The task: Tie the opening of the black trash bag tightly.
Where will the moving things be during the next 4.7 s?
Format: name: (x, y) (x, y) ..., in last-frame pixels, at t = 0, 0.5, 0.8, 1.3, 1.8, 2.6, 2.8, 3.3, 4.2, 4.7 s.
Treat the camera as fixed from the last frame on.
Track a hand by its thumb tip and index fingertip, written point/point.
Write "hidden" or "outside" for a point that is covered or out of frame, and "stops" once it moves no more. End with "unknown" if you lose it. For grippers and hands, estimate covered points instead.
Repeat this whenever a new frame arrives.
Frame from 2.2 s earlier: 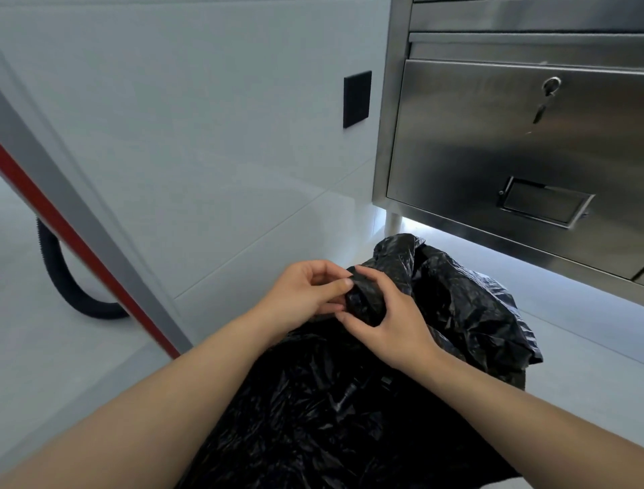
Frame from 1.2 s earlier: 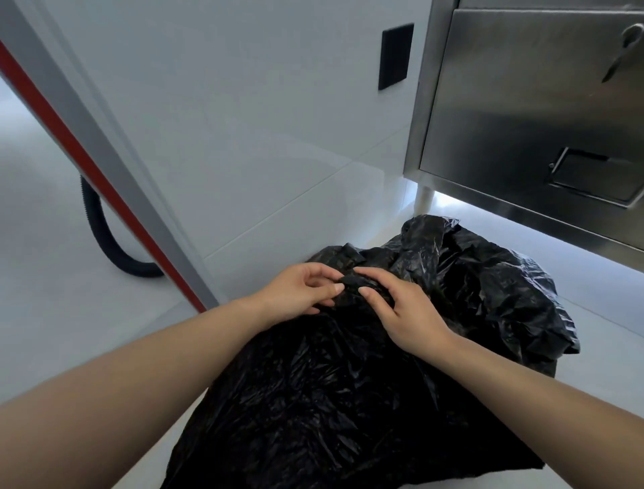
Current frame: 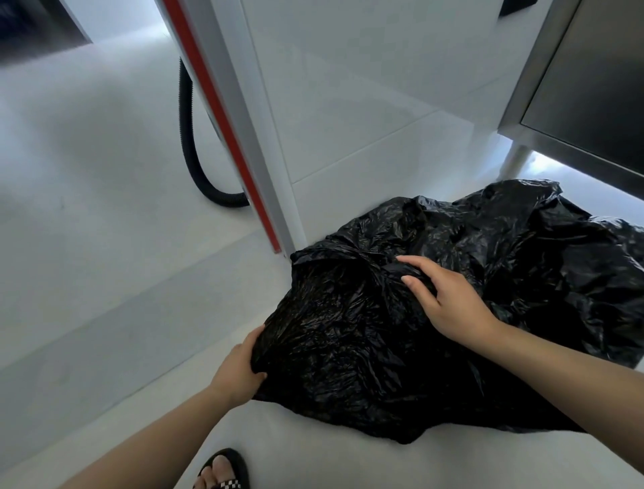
black trash bag: (443, 323) (492, 302) (545, 277) (526, 291) (527, 270) (530, 275) (530, 274) (533, 279) (538, 281) (532, 278)
left hand: (265, 377)/(267, 328) (396, 212)/(404, 184) (550, 177)/(558, 139) (514, 218)/(534, 170) (563, 171)/(544, 173) (554, 179)/(572, 178) (567, 182)/(588, 168) (565, 210)/(561, 197) (565, 182)/(583, 189) (556, 192)/(543, 193)
right hand: (404, 280)/(393, 255) (480, 199)/(475, 177) outside/(641, 81) (583, 193)/(577, 176) (596, 185)/(594, 163) (583, 200)/(590, 175) (556, 210)/(565, 196) (560, 198)/(561, 196) (590, 180)/(587, 188) (560, 194)/(565, 182)

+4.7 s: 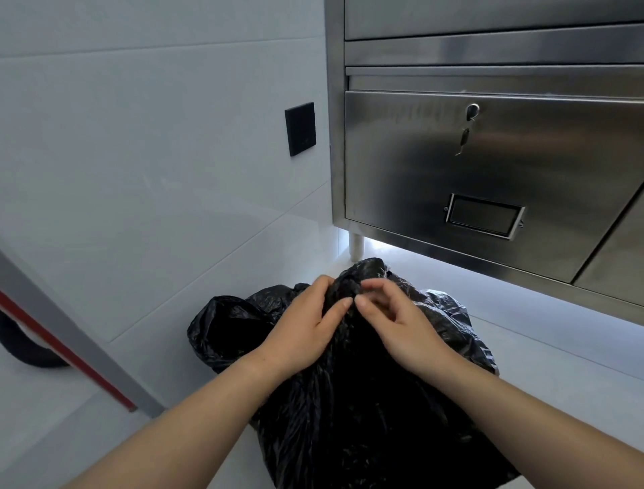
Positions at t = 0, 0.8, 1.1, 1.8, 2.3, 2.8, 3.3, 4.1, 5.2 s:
left hand: (350, 297)/(344, 300) (319, 273)/(339, 285) (317, 269)/(331, 258) (341, 281)/(356, 269) (353, 295)/(365, 283) (341, 289)/(363, 294) (335, 283)/(346, 286) (348, 294)/(352, 277) (344, 292)/(354, 278)
right hand: (353, 299)/(353, 288) (368, 295)/(368, 289) (371, 296)/(369, 285) (359, 295)/(348, 278) (349, 300)/(350, 283) (350, 302)/(345, 297) (366, 283)/(365, 285) (346, 299)/(345, 286) (344, 298)/(347, 294)

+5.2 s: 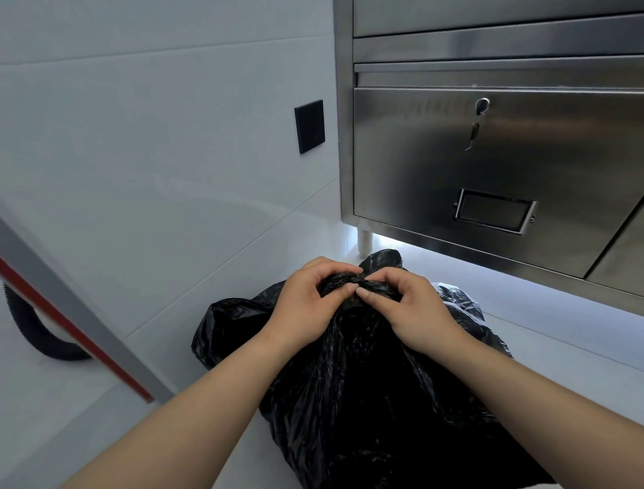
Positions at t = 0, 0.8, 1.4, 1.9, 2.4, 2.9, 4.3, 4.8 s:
left hand: (355, 285)/(365, 272) (362, 278)/(370, 269) (360, 292)/(367, 276) (353, 298)/(355, 290) (326, 292)/(331, 287) (350, 288)/(348, 284) (356, 318)/(351, 305) (337, 300)/(346, 300)
right hand: (355, 291)/(358, 287) (360, 286)/(362, 271) (369, 278)/(372, 280) (379, 288)/(382, 294) (393, 296)/(396, 305) (377, 298)/(374, 306) (371, 309)/(381, 314) (386, 310)/(397, 317)

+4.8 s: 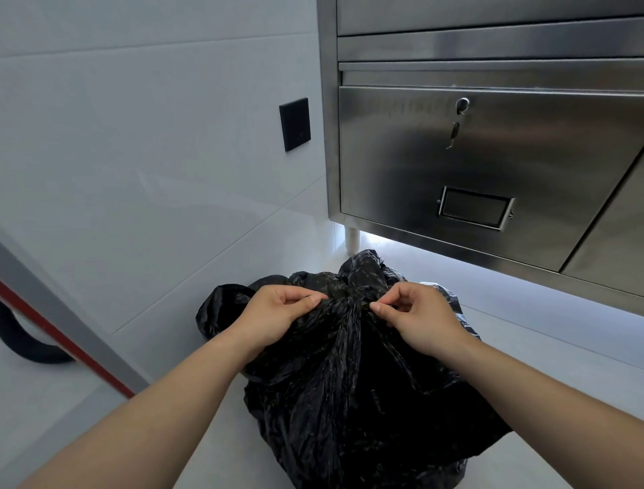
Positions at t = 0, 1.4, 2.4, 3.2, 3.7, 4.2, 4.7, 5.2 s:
black trash bag: (357, 373) (358, 371) (359, 372) (367, 377) (370, 372) (362, 375) (365, 367) (367, 371)
left hand: (321, 296)/(330, 296) (324, 249)/(347, 266) (305, 274)/(312, 301) (332, 300)/(323, 331) (334, 285)/(353, 303) (319, 304)/(343, 309) (335, 303)/(336, 309) (342, 305)/(343, 310)
right hand: (369, 305)/(380, 311) (375, 258)/(363, 269) (397, 275)/(391, 293) (393, 288)/(390, 307) (392, 272)/(381, 288) (390, 294)/(373, 295) (382, 293)/(378, 311) (375, 297)/(366, 307)

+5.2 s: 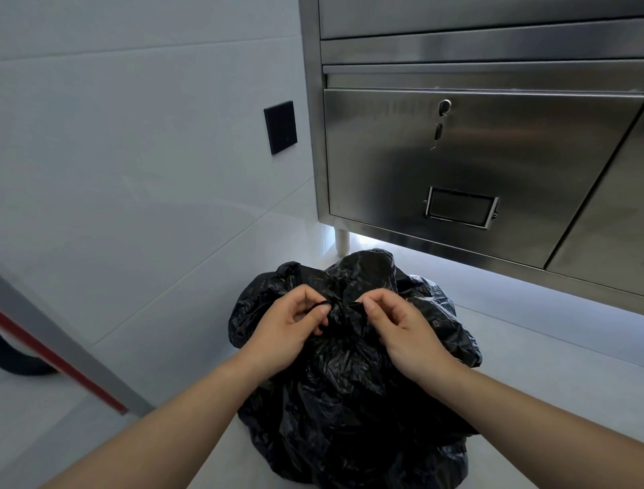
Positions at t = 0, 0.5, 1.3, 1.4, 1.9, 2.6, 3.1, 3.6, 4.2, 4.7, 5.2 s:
black trash bag: (354, 373) (352, 375) (352, 372) (353, 371) (361, 381) (358, 374) (362, 379) (370, 390) (371, 388) (369, 367) (373, 385)
left hand: (329, 308)/(330, 313) (327, 306)/(328, 309) (284, 287)/(283, 298) (298, 270)/(296, 282) (292, 324)/(288, 333) (300, 285)/(300, 293) (315, 323)/(316, 326) (344, 362)/(348, 357) (323, 370)/(299, 340) (340, 342)/(329, 311) (348, 350)/(340, 331)
right hand: (361, 299)/(353, 309) (357, 306)/(353, 311) (415, 279)/(415, 289) (411, 266)/(410, 279) (415, 301)/(418, 310) (403, 271)/(397, 281) (357, 318)/(357, 308) (354, 394)/(357, 337) (350, 393)/(344, 340) (343, 374)/(352, 304) (338, 385)/(338, 334)

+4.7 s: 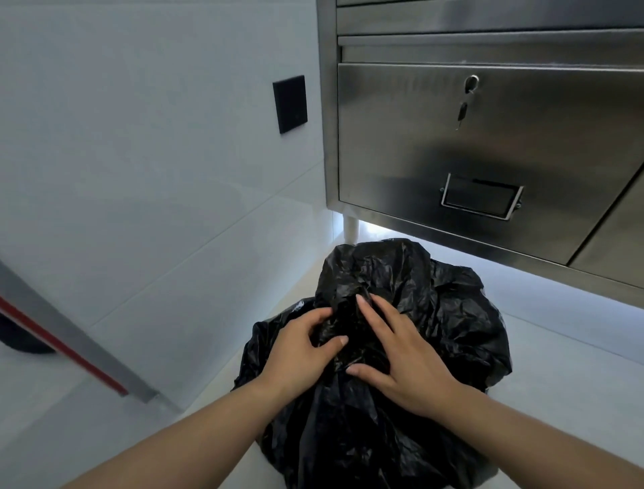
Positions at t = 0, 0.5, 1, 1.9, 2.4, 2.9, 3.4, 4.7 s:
black trash bag: (377, 363) (381, 382) (377, 383) (373, 375) (370, 370) (379, 380) (375, 370) hidden
left hand: (347, 335)/(336, 302) (355, 344)/(347, 323) (348, 339)/(347, 338) (346, 355)/(334, 321) (352, 334)/(344, 311) (343, 349)/(339, 329) (335, 347)/(333, 319) unknown
right hand: (349, 370)/(361, 295) (344, 381)/(344, 326) (336, 401)/(353, 299) (344, 353)/(345, 296) (341, 389)/(365, 273) (331, 374)/(338, 307) (342, 359)/(349, 309) unknown

